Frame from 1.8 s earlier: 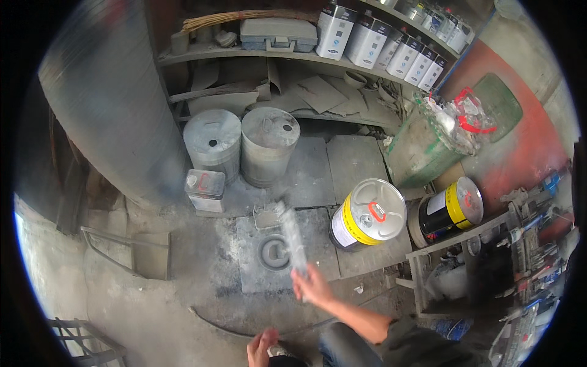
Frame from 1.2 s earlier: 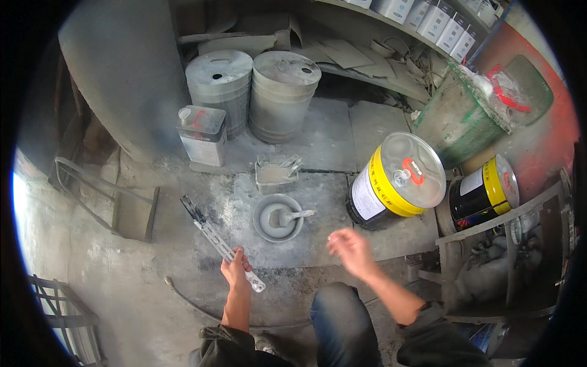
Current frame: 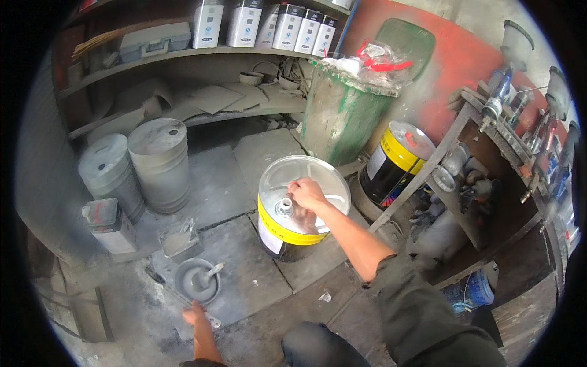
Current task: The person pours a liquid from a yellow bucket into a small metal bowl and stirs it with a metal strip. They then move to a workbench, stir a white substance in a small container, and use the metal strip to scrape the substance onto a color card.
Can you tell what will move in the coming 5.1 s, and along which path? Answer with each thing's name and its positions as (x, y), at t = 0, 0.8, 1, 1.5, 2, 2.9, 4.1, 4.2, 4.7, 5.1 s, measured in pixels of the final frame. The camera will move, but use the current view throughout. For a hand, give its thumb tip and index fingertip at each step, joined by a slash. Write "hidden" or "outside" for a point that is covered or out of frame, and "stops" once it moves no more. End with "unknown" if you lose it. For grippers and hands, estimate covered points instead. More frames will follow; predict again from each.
slotted metal strip: (181, 298) (184, 286) (178, 298) (179, 332) (184, 349) (193, 354) (190, 336) (190, 333) (185, 312) (176, 343)
yellow and black bucket with red handle: (298, 209) (305, 210) (300, 214) (254, 262) (243, 271) (250, 270) (252, 240) (256, 232) (287, 200) (287, 198)
left hand: (194, 301)/(187, 302) (201, 290)/(194, 293) (196, 306)/(190, 305) (198, 343)/(194, 342) (202, 357)/(199, 357) (211, 361)/(209, 361) (207, 340)/(204, 341) (207, 338)/(205, 338) (199, 316)/(198, 319) (184, 353)/(183, 352)
right hand: (288, 184)/(290, 192) (301, 184)/(301, 195) (292, 190)/(294, 200) (230, 258)/(239, 269) (200, 297)/(210, 309) (208, 311)/(216, 318) (232, 229)/(241, 239) (237, 221)/(246, 231) (292, 166)/(298, 176) (235, 298)/(224, 288)

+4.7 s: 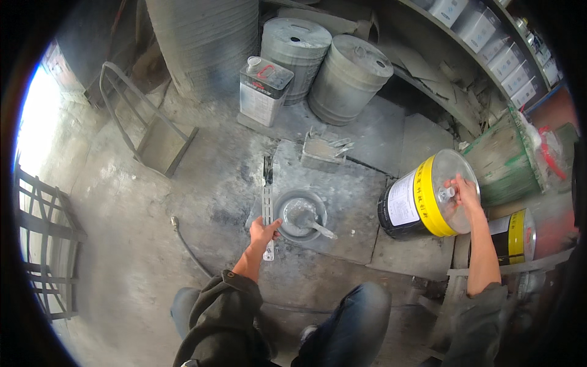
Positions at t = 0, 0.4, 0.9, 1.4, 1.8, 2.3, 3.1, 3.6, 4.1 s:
slotted metal strip: (268, 207) (241, 227) (252, 244) (249, 241) (254, 237) (253, 243) (255, 239) (253, 240) (259, 238)
paint-covered brush: (315, 226) (315, 226) (312, 217) (292, 228) (297, 223) (278, 230) (294, 219) (284, 228) (292, 222)
left hand: (278, 220)/(273, 221) (241, 240)/(239, 238) (239, 260)/(242, 242) (236, 255)/(237, 242) (238, 255)/(234, 238) (244, 260)/(241, 242) (240, 258)/(243, 238) (240, 258)/(241, 239) (243, 252)/(238, 248)
right hand: (455, 175)/(451, 185) (336, 235)/(335, 219) (318, 225)/(319, 220) (294, 238)/(295, 232) (294, 236)/(295, 230) (288, 243)/(287, 234) (298, 230)/(299, 226) (289, 240)/(290, 235) (297, 234)/(297, 230)

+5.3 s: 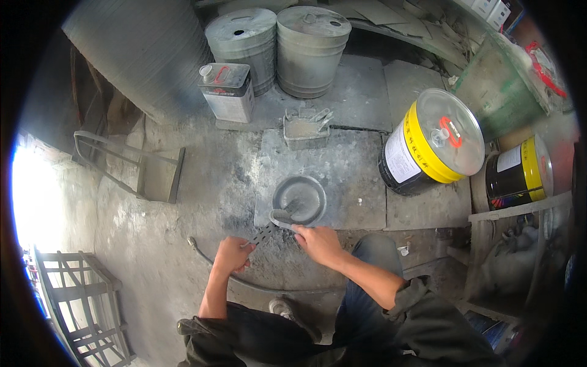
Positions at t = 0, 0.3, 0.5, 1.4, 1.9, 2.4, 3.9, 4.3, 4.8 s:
paint-covered brush: (285, 222) (285, 222) (292, 218) (290, 213) (307, 199) (311, 192) (301, 202) (297, 203) (292, 203)
left hand: (253, 246)/(250, 252) (252, 246)/(249, 253) (251, 247)/(249, 254) (253, 258)/(253, 253) (253, 253)/(250, 251) (252, 252)/(249, 251) (257, 260)/(250, 248) (263, 260)/(260, 241) (258, 253)/(263, 248)
right hand: (300, 232)/(298, 225) (301, 233)/(299, 226) (300, 231)/(299, 226) (300, 221)/(303, 215) (312, 202)/(318, 205) (325, 202)/(324, 193) (307, 211)/(310, 212) (304, 210)/(307, 212) (301, 213)/(300, 209)

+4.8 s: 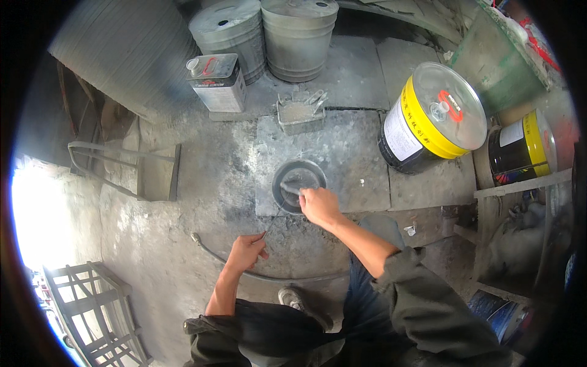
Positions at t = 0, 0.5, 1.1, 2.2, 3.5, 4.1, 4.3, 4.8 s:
slotted metal strip: (273, 221) (272, 222) (270, 224) (263, 230) hidden hidden hidden hidden
paint-covered brush: (293, 189) (294, 188) (288, 203) (303, 186) hidden hidden hidden hidden
left hand: (262, 243)/(267, 237) (260, 242)/(267, 240) (259, 243)/(264, 245) (254, 261)/(252, 271) unknown
right hand: (302, 198)/(302, 194) (302, 196)/(305, 196) (299, 210)/(298, 205) (309, 193)/(309, 185) unknown

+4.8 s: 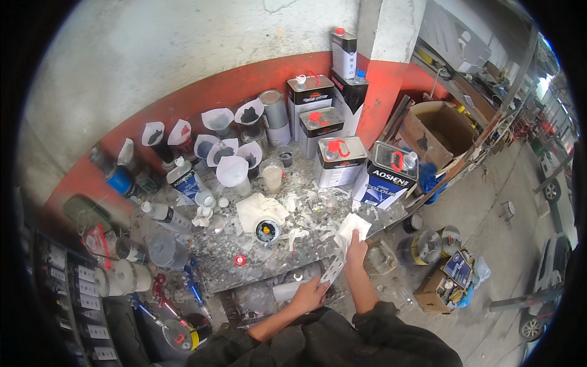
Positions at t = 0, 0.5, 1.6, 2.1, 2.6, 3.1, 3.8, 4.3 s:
slotted metal strip: (338, 263) (296, 281) (373, 218) (276, 212) (272, 212) (271, 205) (296, 216) (353, 245)
white wiping cloth: (352, 231) (331, 199) (324, 197) stops
small clear cup of paint: (267, 232) (267, 232) (267, 232) (266, 232) (267, 232) (270, 233) (286, 251) (311, 271)
left hand: (327, 283)/(322, 290) (278, 312)/(274, 315) (269, 261)/(257, 249) (285, 244)/(260, 225) (287, 241)/(266, 223) (291, 245)/(269, 218) (301, 263)/(285, 224) (321, 286)/(315, 244)
right hand: (354, 230)/(345, 234) (332, 196)/(340, 201) (367, 222)/(370, 226) (270, 220)/(274, 216) (268, 221)/(273, 215) (264, 217)/(269, 209) (291, 232)/(297, 221) (331, 263)/(335, 255)

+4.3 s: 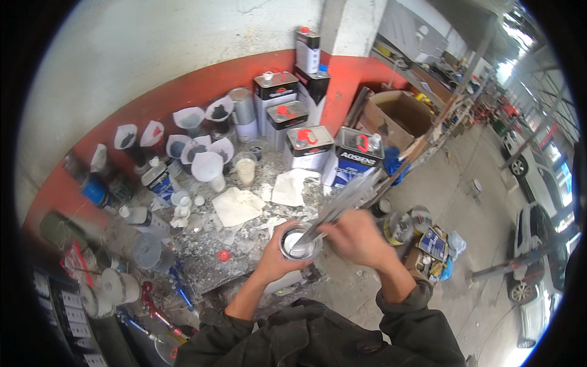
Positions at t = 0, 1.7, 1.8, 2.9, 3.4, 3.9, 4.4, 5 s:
slotted metal strip: (336, 210) (451, 213) (455, 214) (462, 205) (485, 198) (449, 204) (459, 178) (444, 168)
small clear cup of paint: (300, 243) (427, 243) (426, 244) (431, 229) (426, 222) (423, 226) (423, 224) (422, 209)
left hand: (309, 262)/(296, 223) (408, 255)/(409, 223) (407, 256)/(408, 223) (412, 255)/(418, 222) (406, 252)/(417, 219) (408, 253)/(413, 218) (396, 248)/(406, 213) (405, 233)/(400, 197)
right hand: (319, 229)/(321, 221) (447, 230)/(450, 235) (451, 229)/(453, 235) (453, 218)/(455, 213) (463, 203)/(458, 202) (432, 220)/(435, 213) (441, 205)/(440, 199) (437, 186)/(439, 184)

